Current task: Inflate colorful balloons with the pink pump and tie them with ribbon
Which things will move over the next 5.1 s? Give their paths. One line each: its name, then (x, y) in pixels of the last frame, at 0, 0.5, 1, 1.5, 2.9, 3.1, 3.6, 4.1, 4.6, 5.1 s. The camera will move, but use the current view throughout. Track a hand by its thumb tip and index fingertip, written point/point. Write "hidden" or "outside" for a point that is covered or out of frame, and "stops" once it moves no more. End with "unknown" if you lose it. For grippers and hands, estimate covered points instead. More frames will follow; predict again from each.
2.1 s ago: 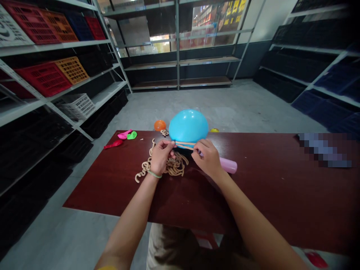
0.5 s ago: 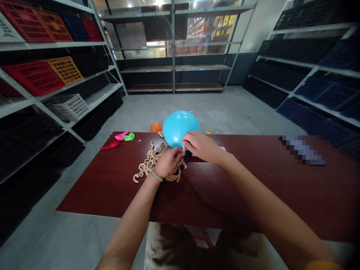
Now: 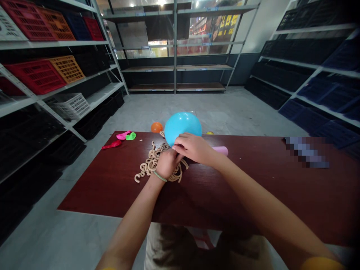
blue balloon: (183, 127) (183, 129) (180, 131) (184, 129) (175, 132) (176, 131) (177, 131) (176, 132) (178, 131) (182, 131)
curly beige ribbon piece: (185, 149) (183, 148) (182, 151) (183, 158) (183, 158) (183, 159) (184, 156) (181, 153) (182, 153) (180, 151)
left hand: (184, 152)/(181, 156) (184, 149)/(185, 156) (185, 148)/(183, 152) (188, 154)/(186, 154) (184, 155)/(183, 152) (185, 156)/(185, 153) (184, 153)/(184, 151) (181, 149)/(180, 149) (180, 149)/(179, 149) (178, 147)/(176, 147)
right hand: (175, 146)/(178, 150) (192, 148)/(188, 148) (195, 152)/(192, 154) (194, 151)/(189, 149) (190, 153)/(188, 153) (189, 154)/(189, 155) (195, 152)/(194, 153) (192, 153)/(194, 149) (194, 153)/(195, 158) (193, 153)/(194, 155)

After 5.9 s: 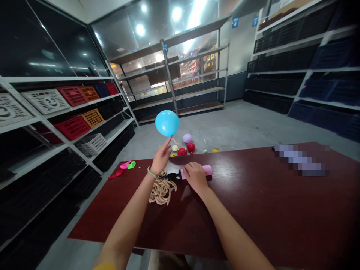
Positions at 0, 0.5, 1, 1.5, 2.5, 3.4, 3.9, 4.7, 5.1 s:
blue balloon: (167, 123) (169, 155) stops
pink hand pump: (193, 173) (193, 173) (193, 173) (193, 173) (193, 173) (187, 173) (186, 171) (182, 176) (182, 175)
red balloon: (117, 174) (117, 174) (117, 174) (132, 175) (179, 177) (159, 165) (140, 168) (144, 168) (149, 168)
left hand: (172, 150)/(172, 140) (150, 168)/(153, 165) (122, 177)/(123, 172) (127, 175)/(129, 175) (179, 168)/(180, 171) (163, 163)/(167, 164) (146, 165)/(146, 161) (151, 163)/(153, 160) (158, 163)/(159, 161)
right hand: (185, 168)/(186, 171) (176, 174)/(177, 176) (162, 190)/(161, 191) (161, 191)/(161, 192) (186, 170)/(184, 170) (189, 175)/(186, 164) (190, 177)/(187, 164) (184, 181)/(182, 169) (184, 181)/(182, 169)

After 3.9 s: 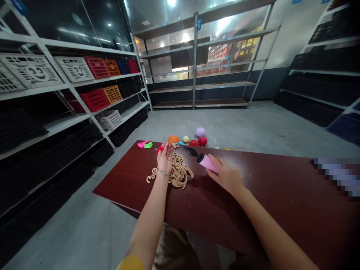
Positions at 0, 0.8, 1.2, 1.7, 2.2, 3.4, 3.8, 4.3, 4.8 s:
pink hand pump: (206, 162) (201, 166) (201, 165) (199, 164) (197, 167) (202, 165) (202, 163) (200, 165) (204, 164)
red balloon: (161, 149) (166, 150) (172, 151) (171, 150) (145, 149) hidden (154, 143) (165, 137) (142, 147)
left hand: (165, 147)/(166, 143) (172, 147)/(173, 144) (179, 148)/(180, 146) (173, 148)/(182, 147) (154, 146)/(161, 150) unknown
right hand: (209, 169)/(209, 156) (203, 171)/(202, 159) (203, 171)/(203, 159) (201, 171)/(200, 158) (208, 173)/(203, 161) (212, 172)/(211, 160) (215, 169)/(212, 158) (208, 173)/(207, 161) (215, 171)/(213, 160)

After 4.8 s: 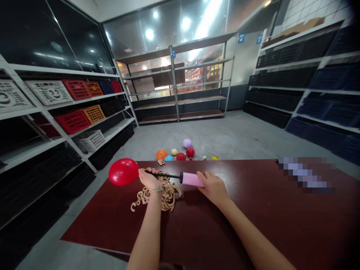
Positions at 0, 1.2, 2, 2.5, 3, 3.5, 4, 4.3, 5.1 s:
red balloon: (124, 172) (132, 166) (126, 170) (138, 162) (130, 168) (121, 175) (130, 166) (131, 166) (137, 161)
left hand: (145, 167)/(147, 171) (152, 165)/(154, 169) (149, 166)/(151, 171) (159, 165)/(162, 169) unknown
right hand: (201, 185)/(198, 174) (202, 184)/(197, 173) (205, 183)/(200, 172) (196, 189)/(194, 179) (196, 189)/(194, 178) (206, 182)/(202, 172) (204, 183)/(200, 173) (201, 186)/(199, 175) (199, 190)/(197, 182)

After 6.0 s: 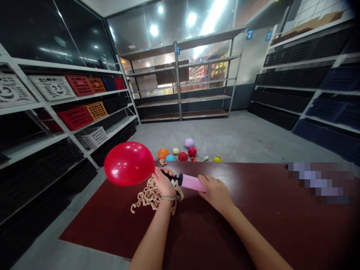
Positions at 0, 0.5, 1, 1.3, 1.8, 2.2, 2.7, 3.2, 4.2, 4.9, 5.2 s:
pink hand pump: (191, 183) (188, 185) (194, 184) (194, 183) (188, 185) (184, 188) stops
red balloon: (129, 164) (127, 172) (115, 170) (115, 158) (126, 156) (144, 151) (189, 163) (198, 162) (200, 160) (178, 161) (186, 161)
curly beige ribbon piece: hidden hidden hidden hidden hidden hidden hidden hidden hidden (172, 194) (175, 186)
left hand: (157, 165)/(161, 171) (155, 167)/(159, 170) (142, 165)/(148, 166) (141, 165)/(145, 169) (146, 166)/(151, 173) (159, 169)/(162, 178) (182, 182)/(177, 193) (191, 187)/(186, 199) (179, 178)/(179, 180) (167, 171)/(167, 174) (167, 172)/(168, 174)
right hand: (203, 189)/(199, 179) (199, 193)/(196, 181) (202, 188)/(200, 177) (200, 186)/(203, 175) (198, 187)/(199, 175) (198, 185)/(197, 172) (191, 186)/(182, 178) (196, 185)/(183, 176) (193, 184)/(181, 178) (177, 198)/(177, 199) (183, 178)/(181, 180)

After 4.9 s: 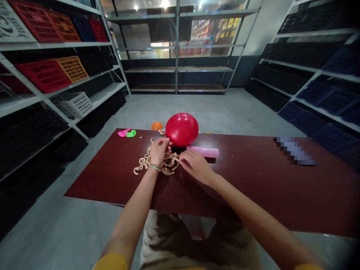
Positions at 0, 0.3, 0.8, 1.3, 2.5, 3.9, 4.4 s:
red balloon: (182, 129) (191, 129) (180, 130) (188, 129) (184, 127) (181, 122) (177, 127)
curly beige ribbon piece: (176, 159) (182, 150) (180, 146) (179, 107) (173, 136) (171, 141) (172, 135)
right hand: (181, 161)/(180, 163) (191, 143)/(188, 145) (191, 131)/(189, 135) (178, 77)/(179, 82) (181, 135)/(181, 136) (177, 142)/(176, 143) (178, 129)/(176, 130)

